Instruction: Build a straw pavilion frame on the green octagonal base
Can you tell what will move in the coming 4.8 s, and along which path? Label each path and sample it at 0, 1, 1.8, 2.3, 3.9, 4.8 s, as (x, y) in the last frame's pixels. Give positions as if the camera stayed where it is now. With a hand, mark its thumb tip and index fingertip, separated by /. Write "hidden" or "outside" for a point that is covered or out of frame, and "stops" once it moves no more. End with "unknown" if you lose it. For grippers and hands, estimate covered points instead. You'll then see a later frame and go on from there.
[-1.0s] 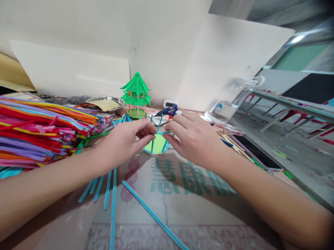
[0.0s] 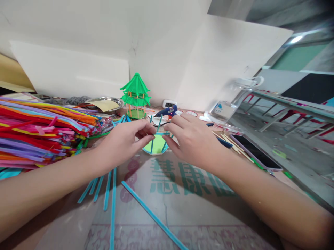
blue hot glue gun: (168, 111) (168, 111) (168, 111) (168, 111) (202, 128) (200, 128)
left hand: (153, 136)/(155, 136) (154, 136)/(155, 129) (149, 133)/(152, 115) (147, 132)/(151, 119) (155, 135)/(156, 127) (152, 132)/(152, 129)
right hand: (165, 134)/(166, 133) (168, 125)/(176, 124) (187, 115)/(187, 115) (173, 121)/(174, 117) (190, 137)/(194, 143) unknown

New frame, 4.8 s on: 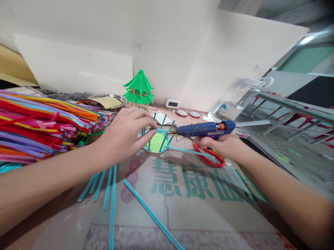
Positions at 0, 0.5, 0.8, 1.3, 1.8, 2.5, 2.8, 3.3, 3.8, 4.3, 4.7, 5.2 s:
blue hot glue gun: (207, 129) (206, 129) (205, 129) (204, 128) (208, 127) (205, 129) (205, 129) (205, 129) (207, 129) (222, 102) (178, 107) (174, 112)

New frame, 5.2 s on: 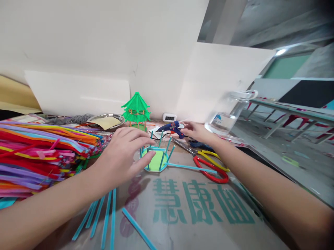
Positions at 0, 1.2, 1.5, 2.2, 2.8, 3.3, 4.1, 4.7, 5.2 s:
left hand: (153, 152)/(154, 145) (160, 150)/(162, 140) (159, 148)/(162, 144) (159, 151)/(162, 148) (159, 150)/(164, 143) (157, 151)/(164, 146) (146, 140)/(149, 140) (154, 147)/(158, 144) (158, 152)/(166, 146)
right hand: (181, 129)/(183, 124) (163, 155)/(158, 154) (162, 156)/(159, 156) (162, 156)/(159, 156) (162, 155)/(160, 155) (162, 155)/(159, 156) (178, 141)/(180, 143) (168, 156)/(164, 149) (164, 155)/(160, 154)

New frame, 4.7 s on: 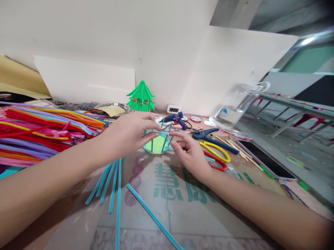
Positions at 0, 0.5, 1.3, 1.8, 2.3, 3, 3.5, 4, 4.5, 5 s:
left hand: (158, 133)/(161, 131) (161, 137)/(169, 133) (142, 115)/(148, 119) (157, 128)/(148, 140) (160, 130)/(152, 141) (156, 119)/(153, 127) (162, 134)/(167, 128) (162, 136)/(166, 130) (161, 135)/(166, 134) (161, 136)/(166, 134)
right hand: (170, 142)/(167, 137) (167, 142)/(163, 142) (172, 138)/(171, 141) (167, 143)/(164, 142) (166, 144)/(163, 144) (166, 144)/(161, 143) (165, 145)/(161, 143) (164, 144)/(160, 144) (164, 144)/(160, 146) (164, 144)/(160, 147)

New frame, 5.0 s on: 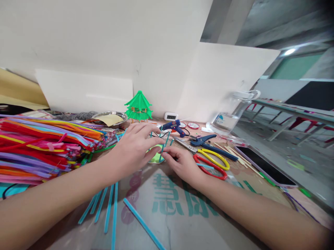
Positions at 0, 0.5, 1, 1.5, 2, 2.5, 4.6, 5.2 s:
left hand: (159, 146)/(164, 143) (158, 146)/(164, 144) (159, 147)/(163, 146) (158, 146)/(164, 141) (157, 143)/(159, 138) (157, 142)/(157, 138) (158, 143)/(159, 139) (159, 146)/(162, 141)
right hand: (162, 153)/(158, 156) (162, 153)/(157, 156) (162, 154)/(158, 156) (163, 153)/(160, 153) (188, 137)/(186, 137) (211, 130)/(207, 130) unknown

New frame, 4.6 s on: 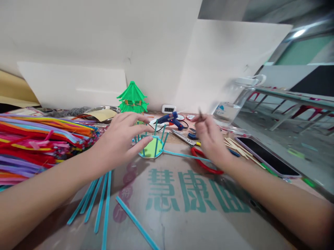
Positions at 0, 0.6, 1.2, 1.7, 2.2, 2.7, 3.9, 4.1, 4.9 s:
pink thread snips: hidden (169, 142) (168, 139) (168, 139) (171, 139) (168, 137) (165, 172) (165, 176) (175, 177)
left hand: (151, 137)/(153, 133) (152, 140)/(156, 135) (152, 141)/(155, 136) (151, 141)/(156, 135) (150, 139)/(153, 134) (150, 140)/(154, 135) (149, 133)/(152, 130) (152, 139)/(154, 133) (147, 140)/(154, 124)

